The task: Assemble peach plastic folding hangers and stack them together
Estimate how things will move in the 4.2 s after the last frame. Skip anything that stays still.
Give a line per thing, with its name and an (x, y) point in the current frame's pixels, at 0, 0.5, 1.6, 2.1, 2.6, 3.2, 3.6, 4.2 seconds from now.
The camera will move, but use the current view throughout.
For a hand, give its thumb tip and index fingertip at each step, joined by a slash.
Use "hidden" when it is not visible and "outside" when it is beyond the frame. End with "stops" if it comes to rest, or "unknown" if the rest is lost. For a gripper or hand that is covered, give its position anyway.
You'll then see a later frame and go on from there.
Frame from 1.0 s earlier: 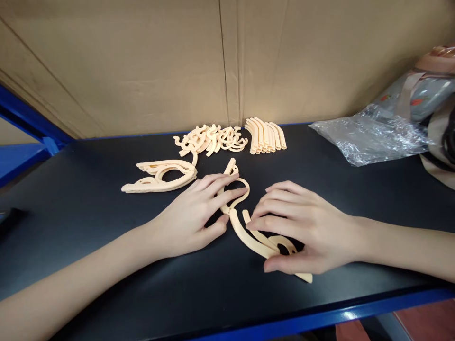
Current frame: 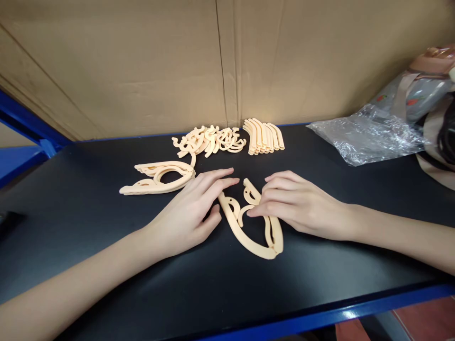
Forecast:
peach folding hanger: (255, 223) (255, 222) (247, 208) (245, 210) (244, 208) (246, 201) stops
left hand: (215, 204)/(239, 183) (220, 214)/(245, 189) (236, 227)/(245, 186) (235, 232)/(249, 189) (235, 227)/(249, 187) (237, 224)/(241, 181) (234, 218)/(246, 183) (236, 218)/(235, 214)
right hand: (269, 208)/(251, 216) (268, 187)/(259, 183) (261, 222)/(259, 213) (260, 240)/(245, 211) (259, 234)/(250, 208) (261, 227)/(250, 186) (260, 228)/(250, 190) (257, 223)/(243, 205)

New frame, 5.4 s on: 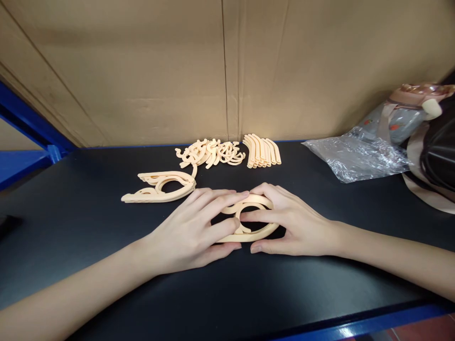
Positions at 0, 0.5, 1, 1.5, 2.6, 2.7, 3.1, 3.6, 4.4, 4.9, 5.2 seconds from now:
peach folding hanger: (245, 219) (246, 219) (244, 220) (221, 196) (161, 182) (161, 183) (163, 182) (164, 182) (159, 184) stops
left hand: (235, 236)/(239, 227) (235, 238)/(242, 222) (233, 236)/(247, 212) (216, 211)/(220, 176) (153, 196)/(163, 163) (154, 198)/(164, 162) (159, 196)/(169, 167) (158, 196)/(169, 169) (146, 198)/(159, 164) (143, 197)/(155, 168) (142, 198)/(154, 166)
right hand: (253, 253)/(240, 224) (253, 252)/(240, 224) (254, 251)/(238, 223) (262, 220)/(255, 182) (256, 228)/(247, 206) (256, 229)/(247, 207) (254, 230)/(246, 207) stops

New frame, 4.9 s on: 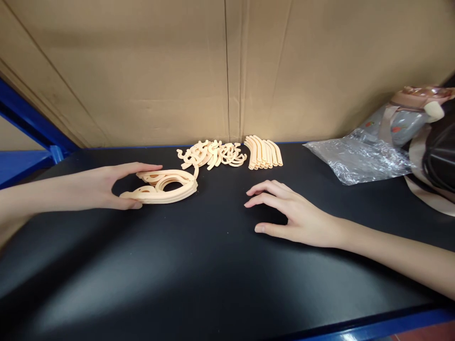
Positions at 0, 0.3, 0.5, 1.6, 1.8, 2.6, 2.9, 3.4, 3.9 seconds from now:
peach S-shaped hanger clip: hidden hidden hidden hidden hidden hidden (244, 204) (246, 225) (244, 228)
left hand: (145, 198)/(157, 169) (144, 199)/(156, 167) (149, 200)/(159, 165) (199, 153)/(189, 156) (206, 155)/(196, 159) (222, 172)/(211, 174) (236, 213)/(225, 215) (241, 241)/(228, 240) (213, 169)/(202, 172)
right hand: (257, 231)/(247, 211) (257, 231)/(247, 212) (258, 232)/(247, 211) (256, 229)/(246, 210) (257, 230)/(247, 211) (259, 207)/(253, 188) (261, 200)/(256, 187) (259, 205)/(256, 202) (260, 207)/(255, 203)

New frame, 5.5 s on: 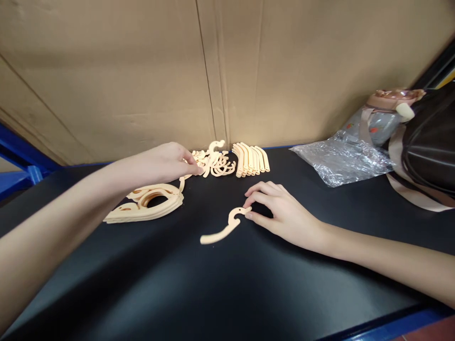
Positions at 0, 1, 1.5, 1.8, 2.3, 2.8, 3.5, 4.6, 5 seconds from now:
peach S-shaped hanger clip: (227, 229) (228, 209) stops
peach hanger hook: hidden hidden hidden hidden (221, 163) (222, 163) (231, 192) (263, 242) (294, 211)
right hand: (248, 213)/(247, 212) (250, 207)/(248, 203) (250, 207)/(246, 202) (248, 206)/(246, 203) (250, 207)/(248, 205) (250, 207)/(248, 205) (252, 204)/(247, 196) (256, 207)/(256, 215) (267, 190)/(274, 192)

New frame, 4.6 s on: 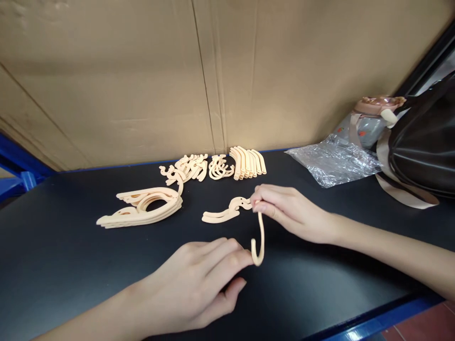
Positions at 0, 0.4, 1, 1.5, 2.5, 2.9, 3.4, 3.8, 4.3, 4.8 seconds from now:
peach S-shaped hanger clip: (227, 211) (227, 211) (227, 211) (227, 211) (232, 206) (232, 210) (245, 241) (244, 243) (246, 239) (243, 229)
peach S-shaped hanger clip: (229, 216) (229, 216) (229, 216) (229, 216) (232, 216) (235, 220) (250, 253) (251, 260) (251, 252) (246, 245)
peach hanger hook: (262, 242) (291, 211) (286, 197) stops
peach curved hanger arm: hidden (259, 162) (257, 162) (260, 159) (262, 150) (240, 188) (237, 203) (229, 210) stops
peach curved hanger arm: hidden (262, 161) (261, 160) (264, 157) (264, 148) (240, 184) (236, 198) (230, 205) stops
left hand: (236, 276)/(254, 269) (233, 263)/(246, 261) (231, 263)/(244, 263) (232, 261)/(245, 258) (221, 229)/(235, 216) (225, 231)/(235, 221) (237, 260)/(248, 255) (237, 260)/(248, 258) (236, 272)/(258, 260) (235, 257)/(252, 249)
right hand: (254, 208)/(254, 216) (265, 192)/(271, 194) (265, 175)/(258, 172) (266, 174)/(266, 169) (277, 167)/(282, 161) (261, 202)/(262, 197) (259, 211)/(258, 206) (251, 216)/(250, 208) (250, 217)/(247, 202) (251, 243)/(259, 224)

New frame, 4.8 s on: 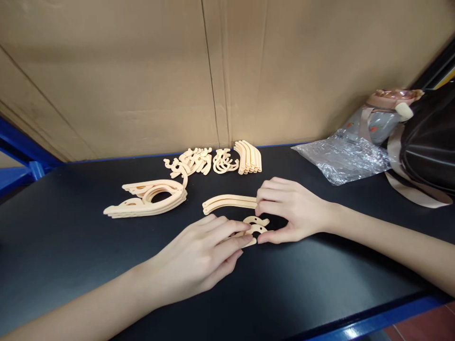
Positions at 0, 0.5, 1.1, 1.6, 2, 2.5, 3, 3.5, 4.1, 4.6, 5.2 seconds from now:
peach S-shaped hanger clip: (247, 223) (249, 221) (247, 223) (238, 236) stops
peach hanger hook: (291, 192) (291, 192) (293, 201) (290, 202) (285, 195) (265, 184) (262, 173) (259, 176) (256, 177) (252, 182) (251, 185)
peach curved hanger arm: (232, 203) (232, 203) (232, 203) (235, 204) (237, 206) (242, 202) (237, 200) (237, 205) (219, 205) (215, 224) (224, 224)
left hand: (240, 249)/(257, 242) (237, 245)/(255, 237) (237, 243)/(251, 236) (213, 206)/(212, 208) (214, 209)/(205, 213) (219, 210)/(211, 214) (222, 204)/(208, 219) (211, 187)/(219, 204) (224, 202)/(224, 221) (233, 229)/(231, 236) (242, 232)/(248, 219)
right hand: (256, 236)/(264, 218) (255, 227)/(267, 223) (269, 178)/(279, 182) (286, 189)/(293, 190) (279, 187)/(276, 183) (265, 181)/(262, 180) (262, 179)/(258, 186) (261, 182)/(259, 181) (260, 191)/(256, 187) (255, 201)/(251, 196) (254, 206)/(251, 199)

